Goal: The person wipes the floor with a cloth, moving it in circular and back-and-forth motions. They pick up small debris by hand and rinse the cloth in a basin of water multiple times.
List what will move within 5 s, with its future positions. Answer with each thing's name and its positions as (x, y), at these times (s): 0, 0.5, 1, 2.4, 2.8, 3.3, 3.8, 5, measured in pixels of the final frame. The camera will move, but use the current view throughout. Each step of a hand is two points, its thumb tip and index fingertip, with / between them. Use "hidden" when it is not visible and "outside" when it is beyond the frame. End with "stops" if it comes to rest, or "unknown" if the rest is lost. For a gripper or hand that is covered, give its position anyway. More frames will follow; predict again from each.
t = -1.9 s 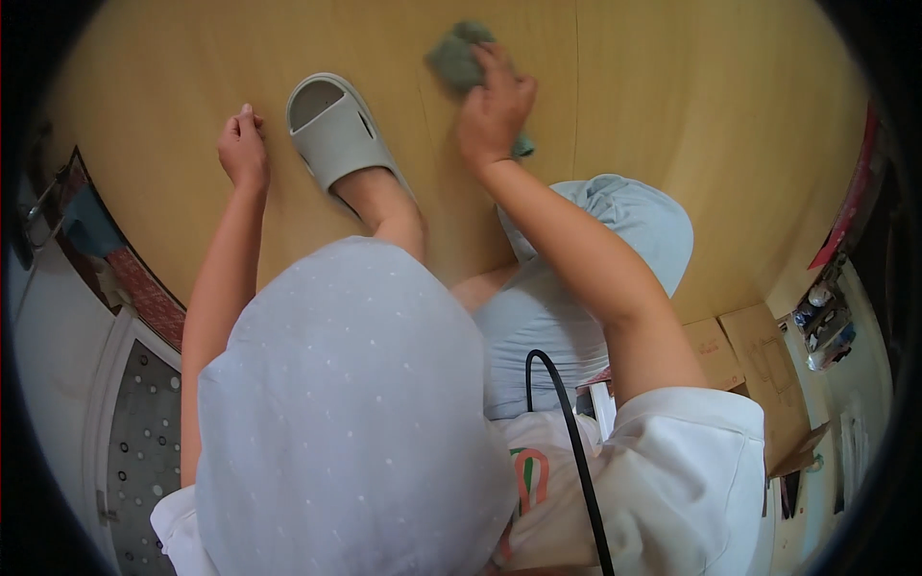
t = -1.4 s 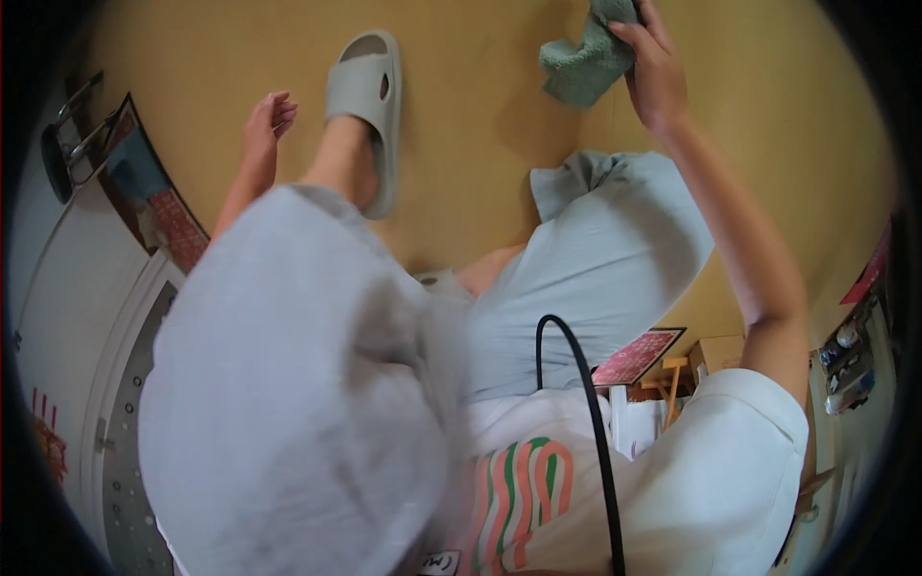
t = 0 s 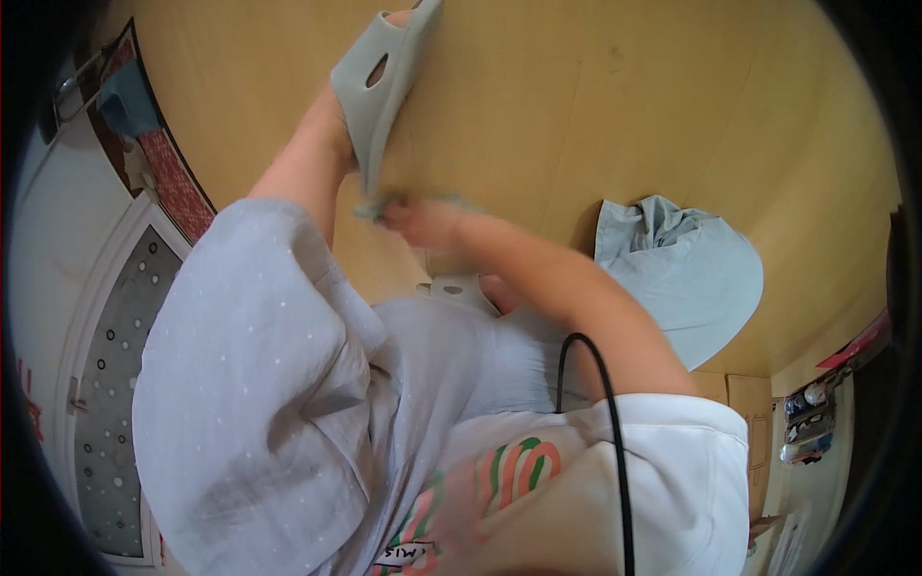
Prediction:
green cleaning cloth: (389, 209) (553, 104) outside (776, 138) (761, 118) outside (712, 257) outside
left hand: (423, 22)/(443, 15) (431, 50)/(425, 19) (304, 146)/(285, 122) (325, 1)/outside outside outside outside (336, 7)/outside
right hand: (423, 229)/(416, 221) (584, 153)/(556, 138) (620, 31)/(580, 10) (748, 125)/(761, 122) (741, 148)/(777, 135) (664, 15)/outside (726, 271)/(728, 282) (641, 2)/outside

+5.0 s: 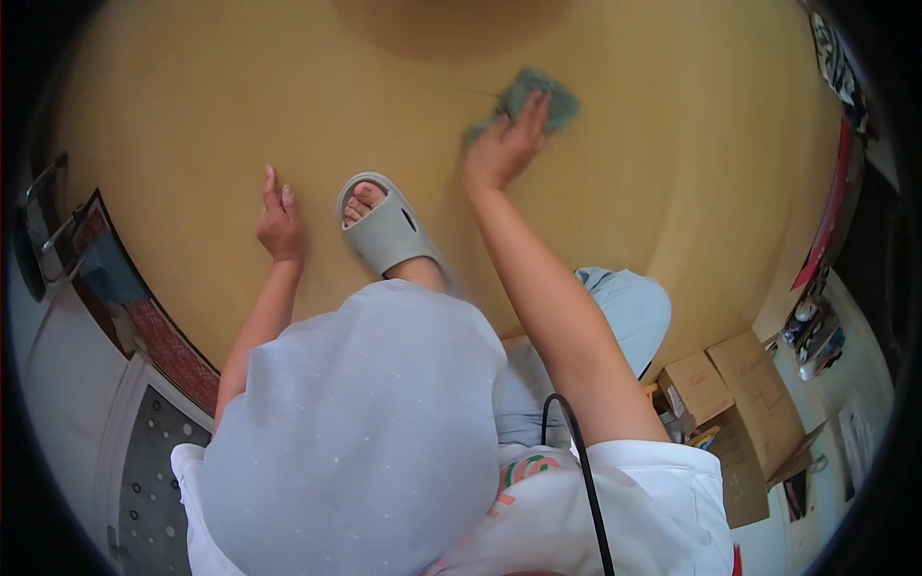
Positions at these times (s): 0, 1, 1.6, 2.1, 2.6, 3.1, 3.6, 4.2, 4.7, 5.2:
green cleaning cloth: (527, 101) (455, 52) (555, 20) (478, 155) (560, 71) (549, 63) (480, 151) (483, 120) (474, 96) (607, 29)
left hand: (283, 190)/(267, 170) (267, 171)/(264, 155) (323, 18)/(332, 7) (288, 63)/(291, 52) (280, 97)/(254, 81) (281, 100)/(264, 80) (284, 101)/(272, 78) (290, 101)/(283, 79) (292, 102)/(287, 80) (293, 110)/(286, 83)
right hand: (503, 119)/(535, 92) (448, 56)/(455, 34) (562, 3)/(583, 3) (479, 157)/(470, 144) (585, 56)/(589, 45) (546, 61)/(566, 47) (493, 156)/(477, 136) (480, 134)/(469, 118) (483, 118)/(470, 87) (607, 20)/(608, 8)

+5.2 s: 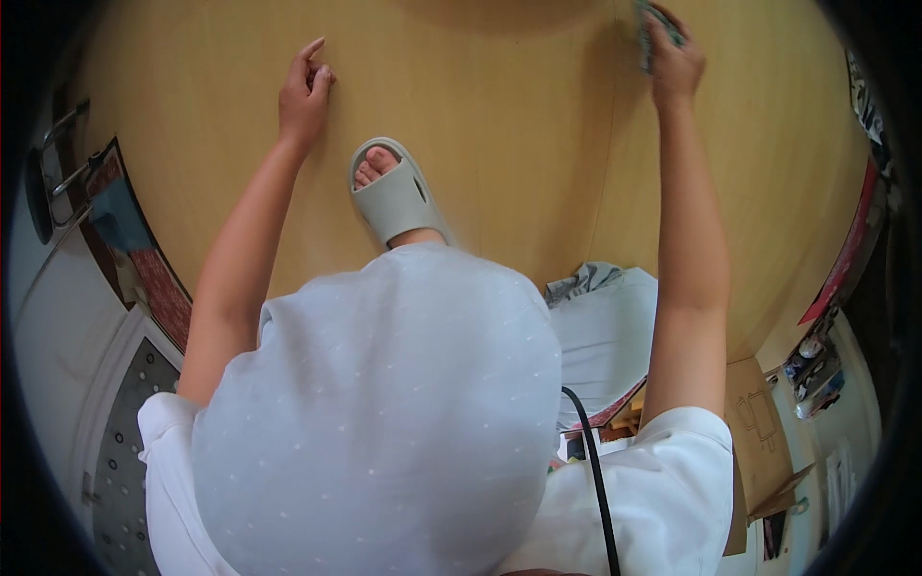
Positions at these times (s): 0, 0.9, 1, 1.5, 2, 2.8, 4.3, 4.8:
green cleaning cloth: (651, 32) (695, 174) (746, 193) (516, 106) (681, 164) (651, 158) (609, 220) (544, 203)
left hand: (329, 68)/(326, 41) (318, 73)/(314, 44) (327, 66)/(324, 37) (327, 68)/(322, 39) (329, 61)/(326, 29) (322, 64)/(310, 23) (327, 60)/(318, 19) (326, 60)/(319, 19)
right hand: (652, 23)/(655, 11) (707, 164)/(703, 155) (764, 189)/(759, 181) (534, 111)/(536, 100) (690, 172)/(692, 171) (642, 162)/(650, 160) (613, 216)/(624, 201) (546, 213)/(556, 195)

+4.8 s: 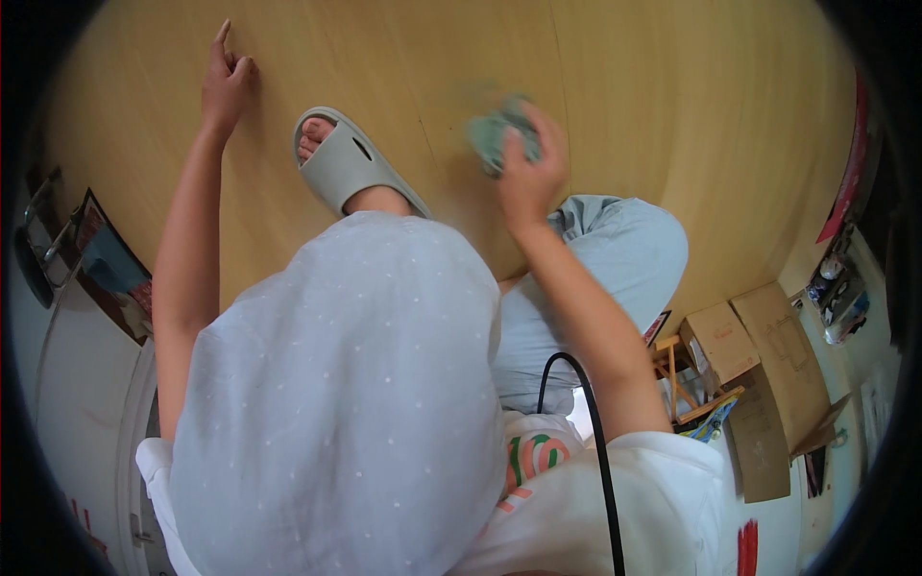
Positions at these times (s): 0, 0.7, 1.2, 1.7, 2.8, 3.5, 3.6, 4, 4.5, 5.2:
green cleaning cloth: (500, 134) (436, 97) (480, 115) (430, 133) (479, 132) (597, 110) (597, 118) (574, 138) (549, 143) (480, 99)
left hand: (248, 57)/(233, 23) (251, 54)/(236, 23) (247, 58)/(231, 29) (251, 53)/(236, 24) (249, 54)/(234, 26) (247, 51)/(230, 25) (244, 48)/(224, 31) (495, 95)/(484, 35) (521, 94)/(517, 54) (355, 55)/(356, 42)
right hand: (505, 144)/(511, 122) (454, 103)/(466, 87) (496, 116)/(496, 92) (448, 143)/(423, 138) (464, 153)/(488, 105) (618, 89)/(594, 78) (626, 99)/(587, 82) (611, 117)/(560, 95) (561, 143)/(540, 117) (500, 108)/(482, 89)

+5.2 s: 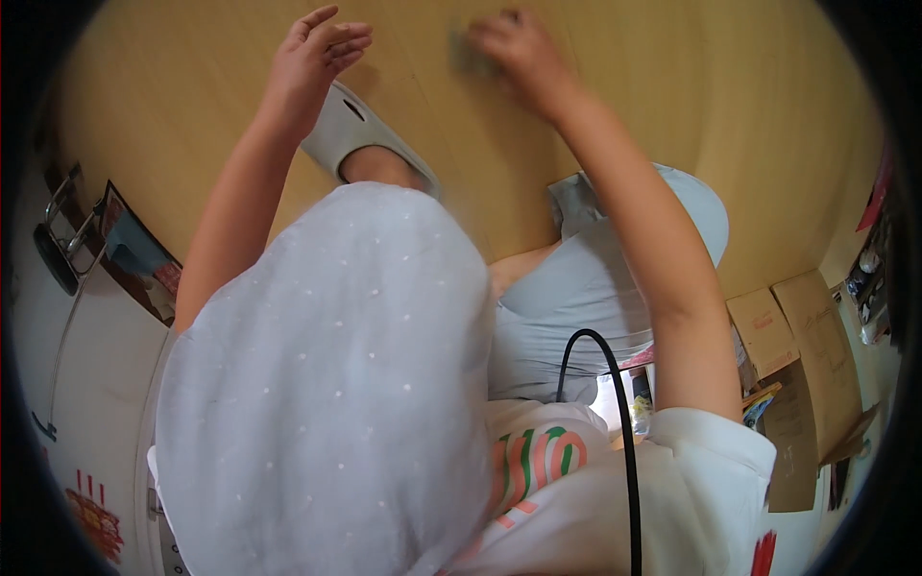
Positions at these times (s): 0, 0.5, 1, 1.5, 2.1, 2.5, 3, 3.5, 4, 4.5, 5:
green cleaning cloth: (473, 55) (587, 162) (504, 150) (505, 142) (434, 25) (589, 103) outside outside (655, 58) (455, 114) (674, 122)
left hand: (331, 24)/(336, 14) (316, 26)/(317, 16) (311, 39)/(311, 29) (304, 42)/(303, 33) (331, 65)/(324, 37) (324, 73)/(325, 48) (332, 75)/(329, 49) (263, 14)/(261, 6) outside outside outside
right hand: (496, 62)/(473, 43) (579, 157)/(605, 136) (495, 153)/(524, 143) (511, 160)/(502, 163) (390, 69)/(421, 70) (575, 92)/(608, 77) (462, 11)/outside outside (647, 54)/(659, 48) (471, 131)/(455, 93) (702, 128)/(683, 86)

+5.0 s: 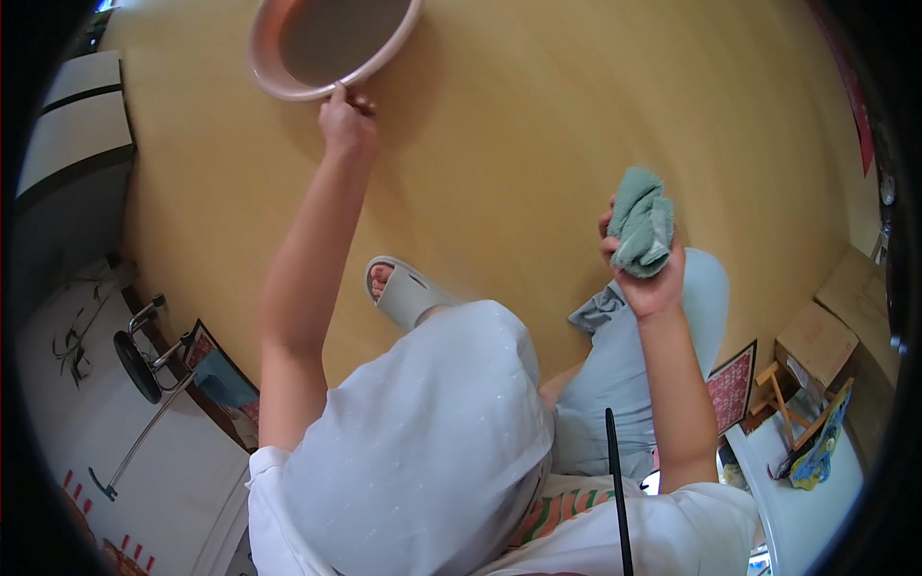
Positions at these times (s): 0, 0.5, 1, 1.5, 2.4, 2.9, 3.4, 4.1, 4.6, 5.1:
green cleaning cloth: (641, 222) (575, 237) (568, 190) (517, 192) (511, 195) (506, 213) (505, 207) (498, 207) (503, 203) (504, 181)
pink plastic basin: (336, 35) (378, 57) (467, 145) (503, 190) stops
left hand: (334, 84)/(343, 84) (351, 141)/(359, 147) (388, 216)/(396, 225) (402, 227)/(412, 228) (483, 209)/(497, 174) (476, 215)/(492, 185) (466, 206)/(471, 170) (460, 196)/(461, 161) (471, 208)/(477, 167) (463, 195)/(467, 162)
right hand: (664, 213)/(637, 189) (596, 223)/(570, 214) (585, 192)/(579, 161) (526, 190)/(522, 176) (553, 184)/(536, 175) (531, 185)/(529, 166) (540, 173)/(508, 154) (537, 188)/(513, 161) (541, 209)/(507, 186) (514, 230)/(501, 215)

